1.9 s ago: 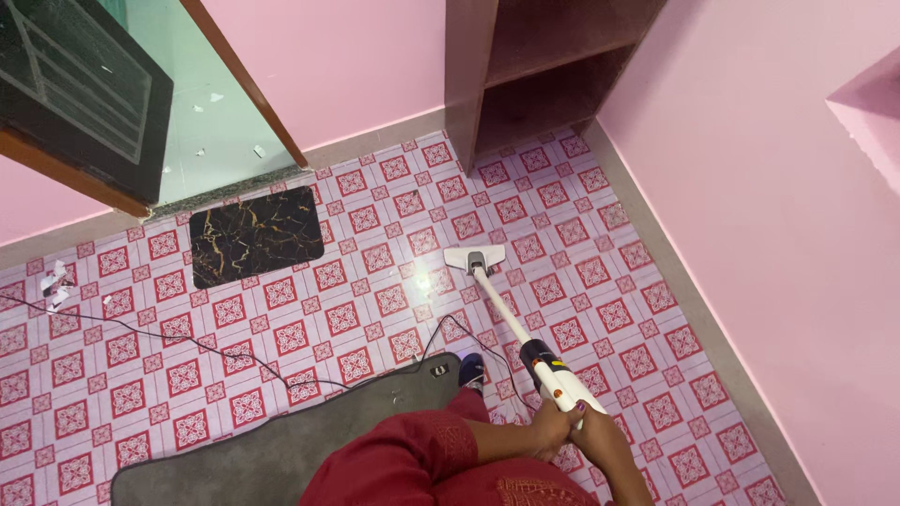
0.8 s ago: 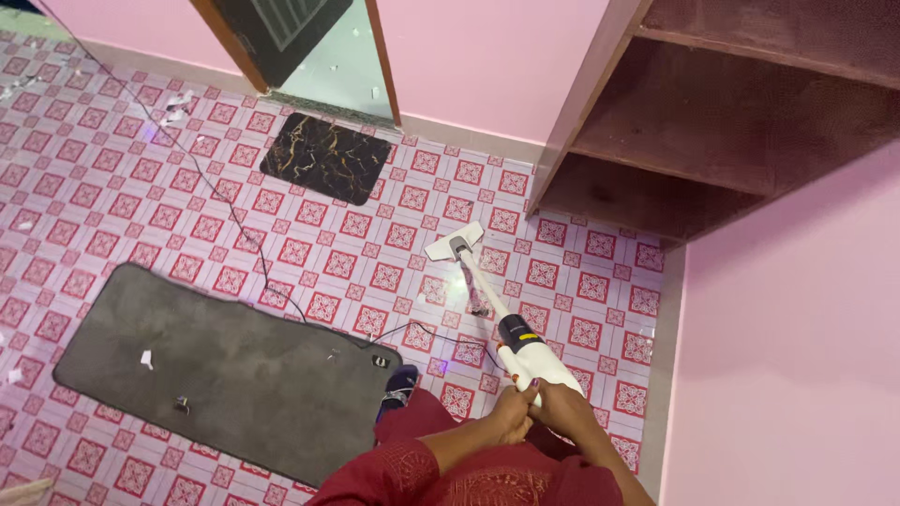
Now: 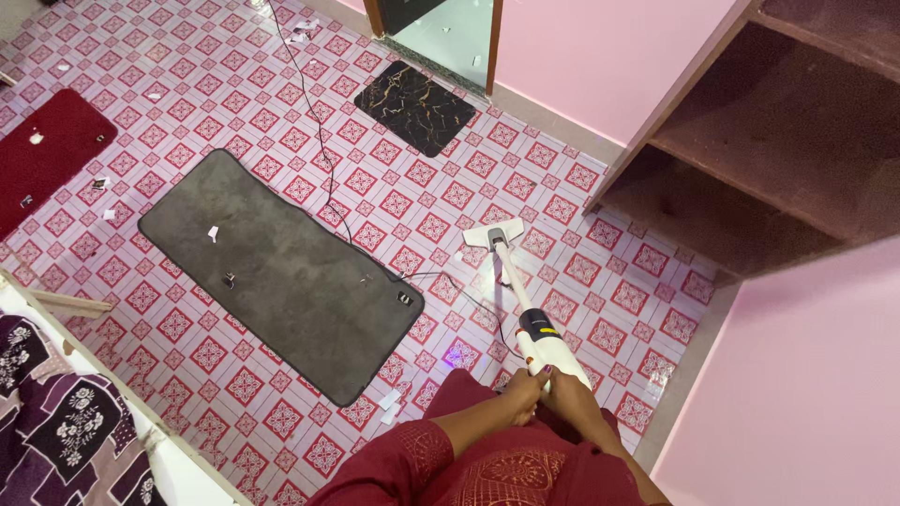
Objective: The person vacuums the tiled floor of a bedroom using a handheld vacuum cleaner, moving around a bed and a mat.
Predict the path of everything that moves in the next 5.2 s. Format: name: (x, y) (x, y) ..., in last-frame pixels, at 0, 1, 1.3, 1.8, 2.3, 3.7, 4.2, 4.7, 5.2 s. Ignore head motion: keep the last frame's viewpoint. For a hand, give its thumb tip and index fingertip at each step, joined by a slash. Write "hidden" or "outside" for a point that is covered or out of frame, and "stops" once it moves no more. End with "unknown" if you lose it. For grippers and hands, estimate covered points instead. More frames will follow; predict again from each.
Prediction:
white stick vacuum cleaner: (534, 323) (486, 496) outside outside outside (533, 328) (547, 340) (538, 404) (559, 437)
left hand: (546, 370)/(543, 379) outside outside outside outside (556, 370)/(555, 371) (587, 381)/(575, 383) (561, 456)/(556, 454) (582, 485)/(576, 482)
right hand: (538, 391)/(550, 381) outside outside outside outside (553, 393)/(562, 381) (585, 402)/(590, 385) (566, 476)/(570, 463) outside/(593, 502)

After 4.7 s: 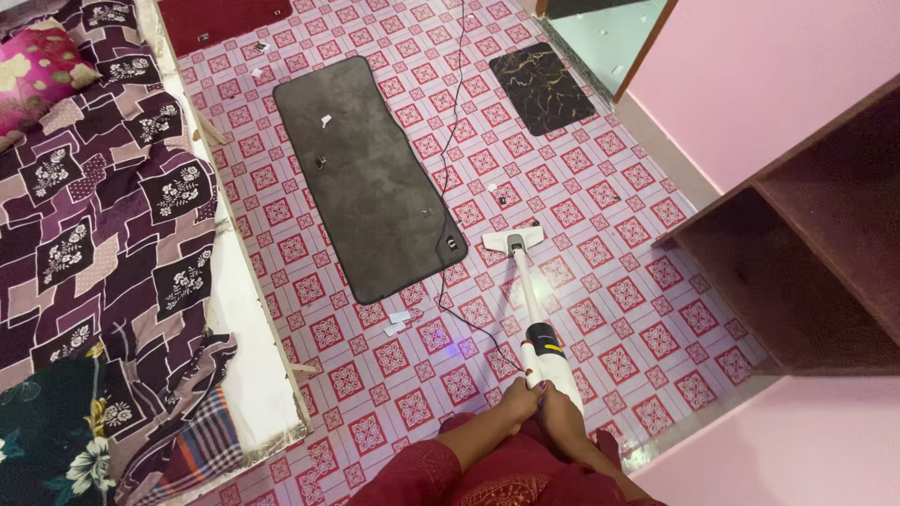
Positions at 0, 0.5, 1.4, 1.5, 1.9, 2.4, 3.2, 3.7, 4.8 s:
white stick vacuum cleaner: (541, 336) (548, 367) (677, 323) (683, 317) (682, 289) (706, 238) (685, 218) (669, 241) (618, 311)
left hand: (543, 383)/(538, 386) (550, 415)/(545, 415) (672, 370)/(664, 375) (678, 365)/(670, 370) (699, 334)/(683, 337) (729, 286)/(720, 289) (725, 246)/(713, 256) (723, 267)/(706, 279) (691, 353)/(671, 361)
right hand: (539, 400)/(547, 395) (542, 433)/(554, 428) (674, 385)/(683, 380) (678, 380)/(689, 373) (684, 349)/(698, 341) (725, 296)/(726, 289) (732, 262)/(727, 253) (717, 288)/(712, 282) (669, 367)/(674, 368)

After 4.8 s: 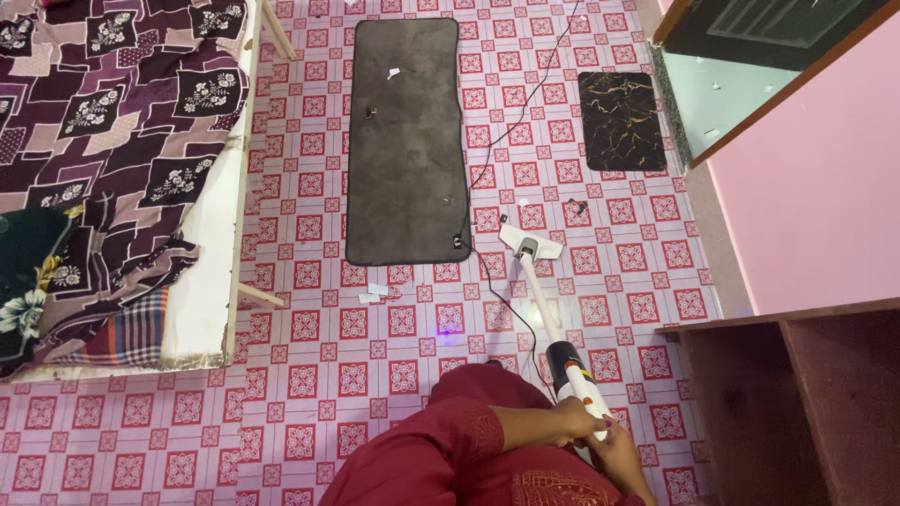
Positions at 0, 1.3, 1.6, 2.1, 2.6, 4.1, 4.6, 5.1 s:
white stick vacuum cleaner: (562, 356) (478, 344) (473, 319) (452, 307) (466, 272) (491, 305) (511, 227) (495, 253)
left hand: (610, 425)/(591, 424) (503, 406)/(496, 404) (497, 382)/(490, 380) (482, 371)/(469, 367) (478, 319)/(468, 318) (509, 359)/(493, 351) (517, 270)/(506, 268) (492, 306)/(477, 304)
right hand: (580, 428)/(586, 431) (479, 409)/(490, 410) (470, 383)/(485, 380) (453, 364)/(458, 371) (457, 324)/(470, 320) (490, 365)/(499, 360) (500, 274)/(510, 272) (469, 303)/(489, 303)

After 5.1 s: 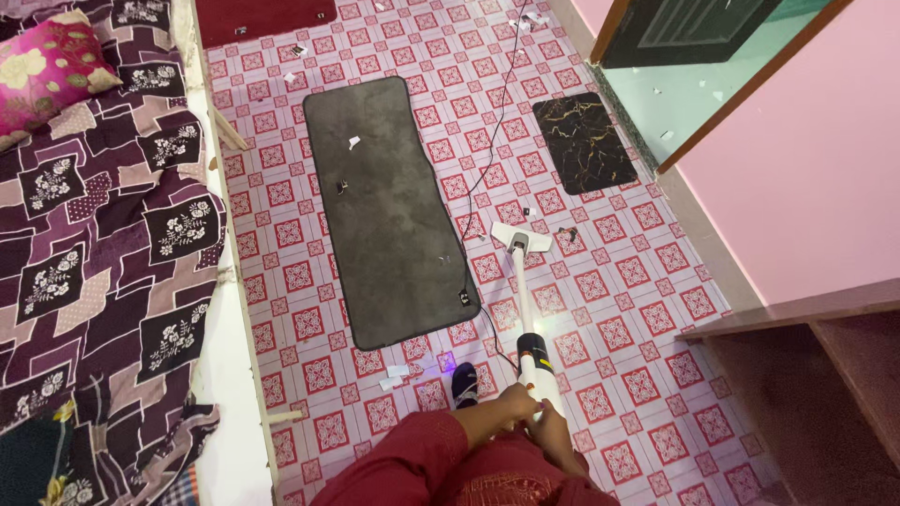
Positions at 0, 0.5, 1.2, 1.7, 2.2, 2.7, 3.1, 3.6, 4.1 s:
white stick vacuum cleaner: (532, 346) (509, 405) (506, 331) (514, 264) (509, 339) (531, 393) (545, 390) (585, 325) (641, 288)
left hand: (548, 408)/(526, 405) (525, 470)/(513, 458) (518, 387)/(500, 378) (520, 305)/(512, 310) (517, 398)/(502, 391) (535, 469)/(527, 454) (552, 461)/(537, 449) (605, 384)/(595, 378) (678, 335)/(668, 338)
right hand: (525, 415)/(543, 404) (498, 481)/(514, 467) (496, 394)/(513, 381) (502, 314)/(517, 310) (495, 404)/(515, 398) (517, 464)/(538, 458) (532, 468)/(551, 465) (589, 393)/(604, 388) (671, 345)/(674, 335)

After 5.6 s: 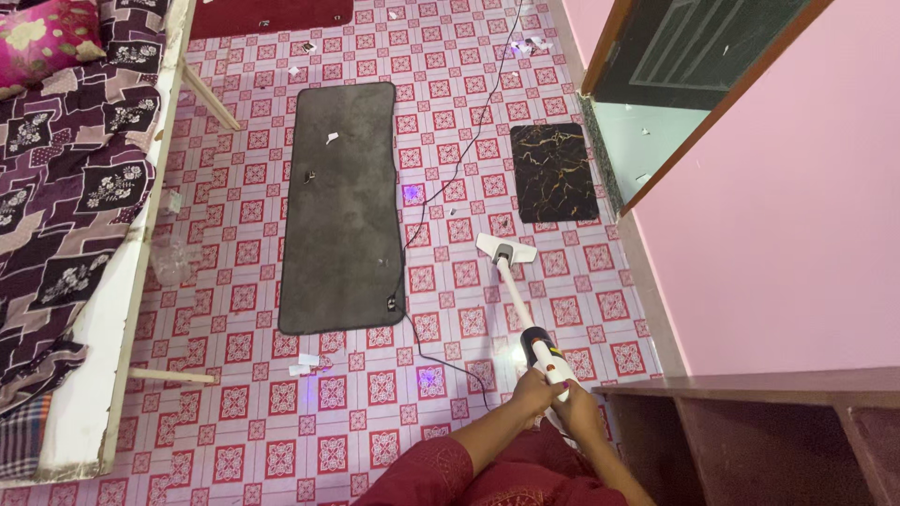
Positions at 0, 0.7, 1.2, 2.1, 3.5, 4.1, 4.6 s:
white stick vacuum cleaner: (534, 340) (538, 255) (523, 311) (498, 316) (455, 230) (448, 217) (493, 198)
left hand: (565, 388)/(559, 380) (565, 288)/(556, 293) (546, 354)/(542, 358) (514, 358)/(508, 360) (473, 263)/(462, 266) (465, 247)/(460, 255) (507, 222)/(501, 233)
right hand: (550, 390)/(563, 386) (560, 298)/(566, 293) (536, 366)/(543, 358) (505, 371)/(514, 364) (460, 274)/(469, 269) (455, 255)/(468, 263) (497, 232)/(507, 238)

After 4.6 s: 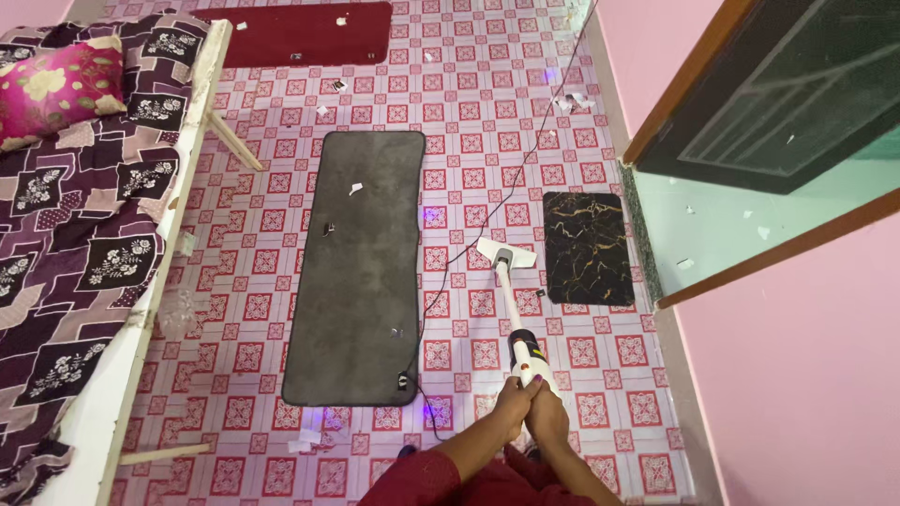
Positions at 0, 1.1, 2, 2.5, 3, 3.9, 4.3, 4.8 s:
white stick vacuum cleaner: (523, 342) (589, 348) (526, 393) (542, 346) (587, 292) (610, 204) (621, 185) (637, 171)
left hand: (539, 378)/(531, 381) (595, 384)/(592, 387) (522, 421)/(522, 426) (532, 377)/(536, 381) (586, 320)/(589, 322) (605, 229)/(613, 234) (623, 203)/(629, 210) (646, 188)/(643, 196)
right hand: (527, 392)/(538, 394) (604, 402)/(610, 397) (517, 439)/(528, 439) (539, 391)/(547, 391) (599, 334)/(607, 330) (618, 227)/(623, 225) (627, 215)/(630, 216) (642, 209)/(648, 210)

